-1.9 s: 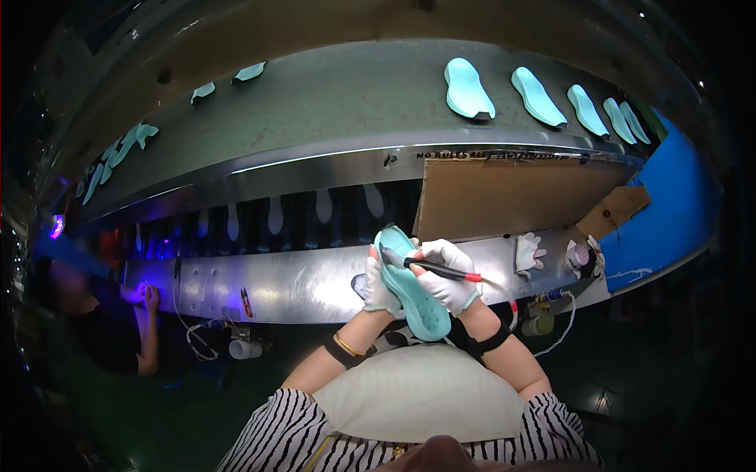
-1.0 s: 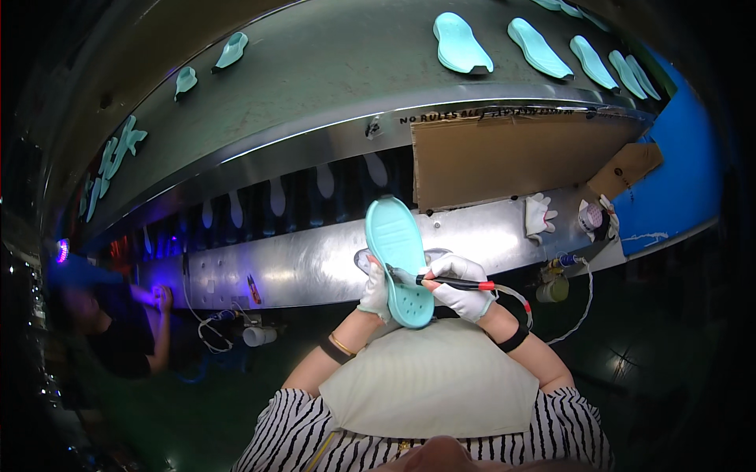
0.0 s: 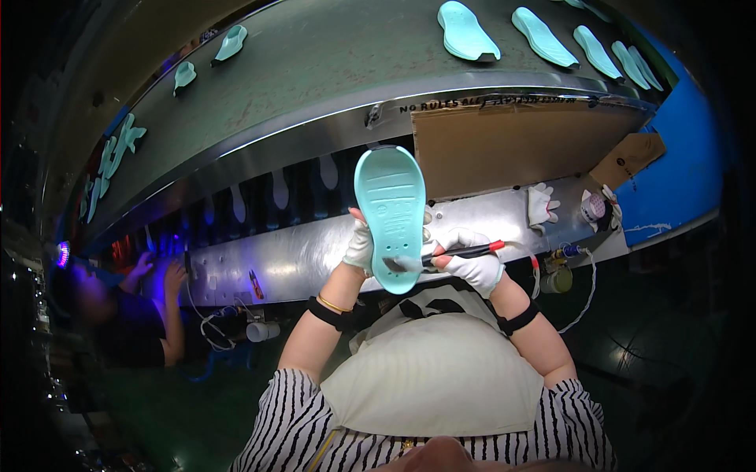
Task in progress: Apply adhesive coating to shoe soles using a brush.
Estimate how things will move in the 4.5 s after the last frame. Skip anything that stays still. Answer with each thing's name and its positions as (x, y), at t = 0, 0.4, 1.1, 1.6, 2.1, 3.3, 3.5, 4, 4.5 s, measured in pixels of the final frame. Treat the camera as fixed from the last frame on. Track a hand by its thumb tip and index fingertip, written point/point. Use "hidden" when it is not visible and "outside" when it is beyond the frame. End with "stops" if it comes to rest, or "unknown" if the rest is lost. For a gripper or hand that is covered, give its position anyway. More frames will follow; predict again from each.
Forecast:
black and red glue brush: (449, 256) (449, 271) (474, 242) (470, 211) (447, 243) (449, 244) (456, 256) (468, 244) (449, 270)
turquoise shoe sole: (392, 218) (411, 227) (381, 196) (422, 246) (413, 237) (407, 228) (400, 226) (414, 208) (406, 197)
left hand: (343, 209)/(414, 200) (386, 199)/(428, 214) (322, 194)/(366, 168) (396, 225)/(434, 222) (379, 220)/(416, 212) (368, 213)/(418, 208) (360, 211)/(405, 204) (372, 218)/(420, 202) (364, 207)/(413, 190)
right hand: (431, 266)/(431, 262) (434, 290)/(433, 280) (455, 256)/(459, 245) (448, 211)/(454, 202) (429, 241)/(431, 231) (432, 244)/(433, 235) (434, 266)/(433, 256) (446, 245)/(451, 242) (430, 270)/(437, 266)

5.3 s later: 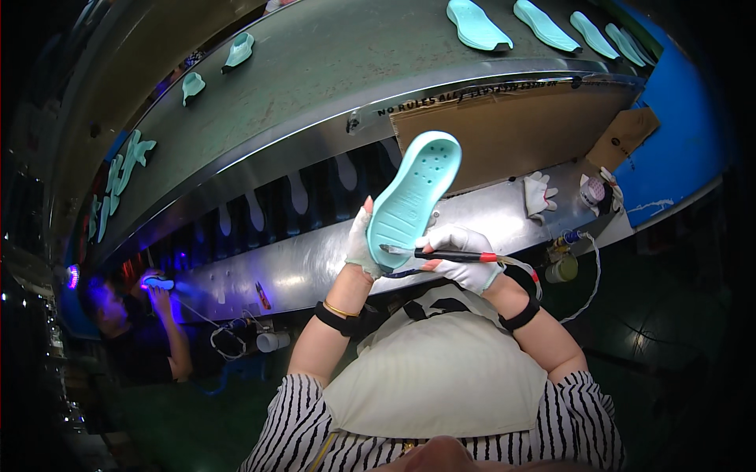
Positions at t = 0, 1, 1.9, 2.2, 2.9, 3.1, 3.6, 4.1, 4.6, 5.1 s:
black and red glue brush: (442, 255) (438, 252) (465, 197) (470, 212) (526, 236) (522, 242) (481, 227) (428, 225) (425, 218) (417, 191)
turquoise shoe sole: (412, 201) (401, 206) (413, 227) (409, 224) (398, 103) (403, 41) stops
left hand: (366, 196)/(409, 194) (365, 209)/(404, 202) (376, 225)/(420, 219) (371, 220)/(412, 216) (352, 99)/(404, 91) (351, 41)/(365, 43) (193, 158)/(173, 144) (154, 168)/(146, 162) (140, 212)/(133, 209) (150, 180)/(144, 179)
right hand: (426, 266)/(429, 253) (419, 257)/(422, 250) (450, 201)/(455, 194) (456, 216)/(459, 213) (504, 237)/(511, 234) (498, 238)/(505, 236) (468, 232)/(473, 224) (416, 231)/(417, 220) (415, 226)/(415, 215) (405, 201)/(407, 191)

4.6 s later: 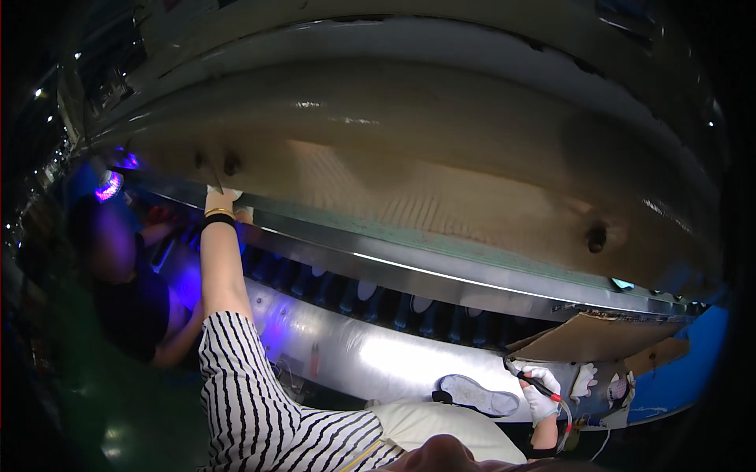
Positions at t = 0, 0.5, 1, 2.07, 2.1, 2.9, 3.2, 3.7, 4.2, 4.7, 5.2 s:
black and red glue brush: (532, 381) (531, 355) (531, 357) (534, 374) (535, 374) (571, 387) (567, 376) (551, 400) (547, 415) stops
turquoise shoe sole: hidden hidden hidden (360, 172) (363, 177) (511, 403) (530, 400) (521, 401) (516, 407) (521, 380) (517, 368)
left hand: (238, 186)/(230, 176) (266, 161)/(259, 154) (275, 159)/(269, 151) (312, 140)/(315, 128) (307, 141)/(311, 130) (502, 358)/(529, 362) (518, 366)/(538, 363) (509, 363)/(530, 364) (507, 373)/(531, 381) (501, 376)/(536, 368) (494, 363)/(534, 354)
right hand: (520, 383)/(527, 376) (518, 359)/(524, 351) (518, 361)/(524, 353) (524, 378)/(529, 372) (524, 376)/(530, 370) (562, 388)/(566, 382) (556, 375)/(563, 368) (540, 396)/(548, 390) (534, 417)/(538, 412) stops

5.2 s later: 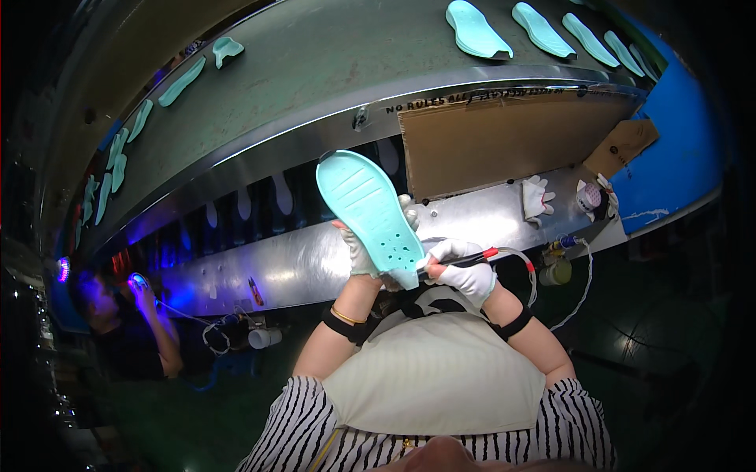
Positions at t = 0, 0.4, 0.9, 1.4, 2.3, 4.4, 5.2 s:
black and red glue brush: (451, 263) (442, 276) (445, 275) (473, 239) (449, 239) (457, 274) (448, 258)
turquoise shoe sole: (370, 217) (403, 224) (403, 235) (377, 198) (417, 243) (414, 202) (425, 235)
left hand: (327, 224)/(392, 193) (360, 212)/(424, 207) (395, 201)/(424, 214) (323, 192)/(374, 176) (379, 221)/(416, 214) (367, 201)/(416, 195) (400, 208)/(418, 219)
right hand: (428, 270)/(429, 263) (431, 294)/(429, 279) (430, 286)/(432, 282) (457, 255)/(460, 240) (432, 241)/(435, 233) (437, 282)/(439, 273) (443, 273)/(440, 262)

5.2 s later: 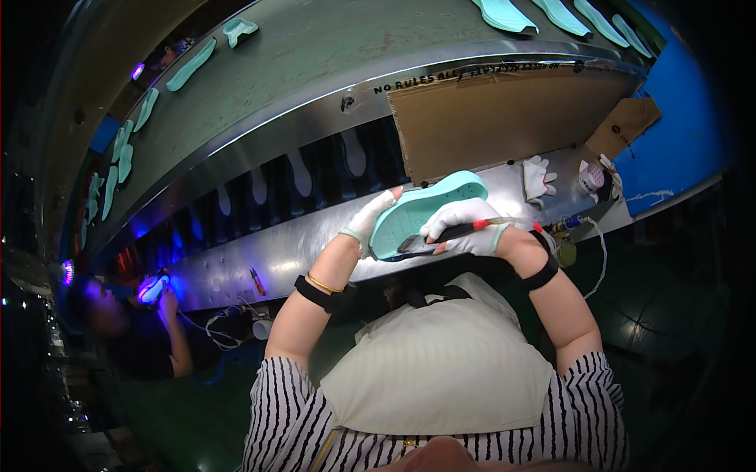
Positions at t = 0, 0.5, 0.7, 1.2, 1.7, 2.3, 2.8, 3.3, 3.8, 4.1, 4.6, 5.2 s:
black and red glue brush: (446, 235) (444, 248) (458, 212) (475, 182) (484, 186) (471, 225) (450, 232) (419, 236) (567, 198) (522, 198) (450, 198) (490, 200)
turquoise shoe sole: (423, 214) (403, 193) (411, 197) (414, 207) (412, 209) (406, 196) (407, 203) (430, 196) (439, 9) stops
left hand: (396, 187)/(416, 199) (372, 190)/(417, 185) (376, 198)/(413, 188) (381, 203)/(424, 198) (375, 203)/(417, 202) (369, 195)/(414, 192) (372, 201)/(416, 191) (392, 205)/(430, 206) (391, 12)/(410, 16) (331, 75)/(315, 65) (224, 154)/(213, 139) (214, 113)/(207, 130)
right hand: (441, 250)/(438, 239) (421, 249)/(423, 245) (434, 216)/(437, 212) (452, 182)/(457, 179) (464, 190)/(470, 185) (445, 227)/(448, 230) (435, 236)/(439, 225) (422, 224)/(411, 230) (590, 201)/(574, 196) (543, 194)/(530, 194) (451, 190)/(448, 191) (482, 209)/(485, 198)

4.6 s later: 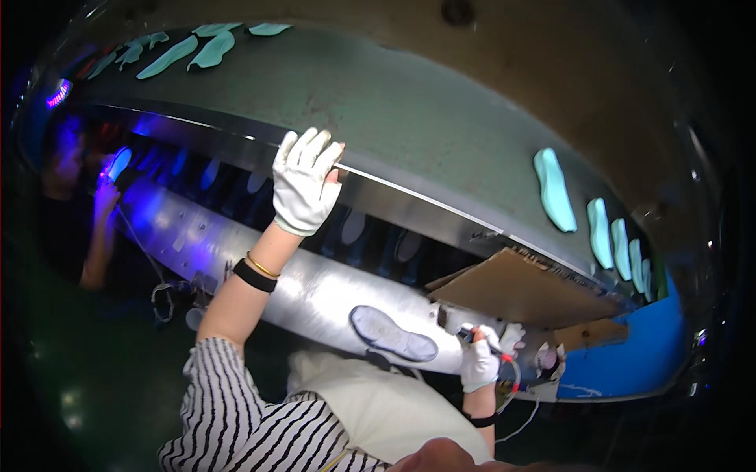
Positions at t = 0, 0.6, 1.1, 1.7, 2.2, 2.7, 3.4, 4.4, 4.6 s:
black and red glue brush: (475, 336) (495, 349) (482, 359) (468, 346) (449, 323) (444, 337) (489, 348) (464, 329) (462, 342)
turquoise shoe sole: (213, 50) (213, 50) (213, 50) (213, 50) (213, 50) (223, 57) (411, 364) (445, 336) (438, 332)
left hand: (336, 165)/(340, 142) (343, 108)/(320, 114) (390, 160)/(368, 165) (434, 176)/(400, 191) (219, 94)/(204, 69) (216, 74)/(214, 67) (384, 281)/(425, 295) (403, 277)/(438, 282) (399, 270)/(436, 282)
right hand: (479, 331)/(476, 330) (485, 353)/(492, 346) (475, 360)/(477, 354) (461, 350)/(464, 340) (443, 326)/(449, 318) (438, 339)/(443, 332) (482, 347)/(487, 341) (450, 326)/(458, 318) (442, 342)/(449, 336)

